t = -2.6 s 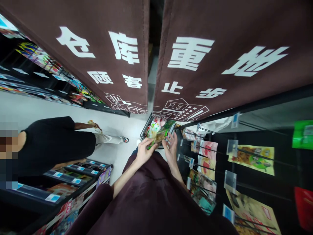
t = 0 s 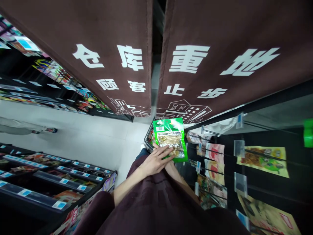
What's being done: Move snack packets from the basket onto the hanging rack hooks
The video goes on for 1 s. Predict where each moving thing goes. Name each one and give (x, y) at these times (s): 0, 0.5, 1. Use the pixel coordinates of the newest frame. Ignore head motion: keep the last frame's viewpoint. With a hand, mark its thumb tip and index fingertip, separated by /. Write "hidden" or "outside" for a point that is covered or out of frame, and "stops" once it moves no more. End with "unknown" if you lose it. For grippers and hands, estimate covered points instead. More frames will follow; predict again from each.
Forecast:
green chicken feet snack packet: (170, 139) (172, 140) (160, 140)
left hand: (167, 163)/(176, 157) (169, 163)/(175, 159) (142, 145)/(154, 141)
right hand: (168, 163)/(165, 160) (171, 162)/(168, 157) (167, 135)/(167, 131)

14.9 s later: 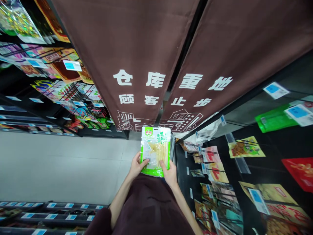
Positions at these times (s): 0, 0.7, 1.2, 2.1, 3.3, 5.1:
white and lime-green snack packet: (155, 151) (155, 156) (153, 157) stops
left hand: (150, 159)/(147, 152) (153, 157)/(149, 153) (151, 157)/(148, 153) (153, 163)/(151, 158) (152, 162)/(150, 158) (152, 160)/(150, 155)

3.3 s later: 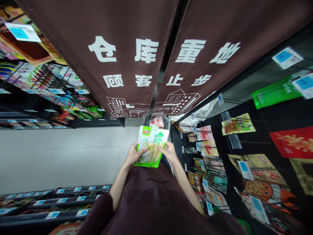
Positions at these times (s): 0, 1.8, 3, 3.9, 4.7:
right hand: (156, 148)/(158, 144) (156, 149)/(157, 147) (155, 143)/(155, 139) (156, 145)/(157, 142) (151, 151)/(152, 147)

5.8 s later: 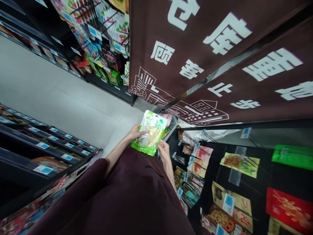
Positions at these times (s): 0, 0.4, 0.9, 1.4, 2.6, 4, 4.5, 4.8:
white and lime-green snack packet: (149, 133) (152, 134) (155, 136) (156, 128) (164, 125) (161, 141) stops
left hand: (149, 132)/(148, 127) (150, 136)/(151, 129) (152, 138)/(151, 134) (151, 129)/(149, 125) (150, 132)/(154, 125) (154, 133)/(150, 130) (154, 133)/(151, 129) (152, 136)/(150, 131)
right hand: (156, 143)/(156, 141) (162, 138)/(162, 137) (168, 138)/(167, 140) (155, 143)/(155, 139) (164, 144)/(165, 141) (165, 142)/(166, 138) (165, 139)/(165, 136) (164, 138)/(164, 136)

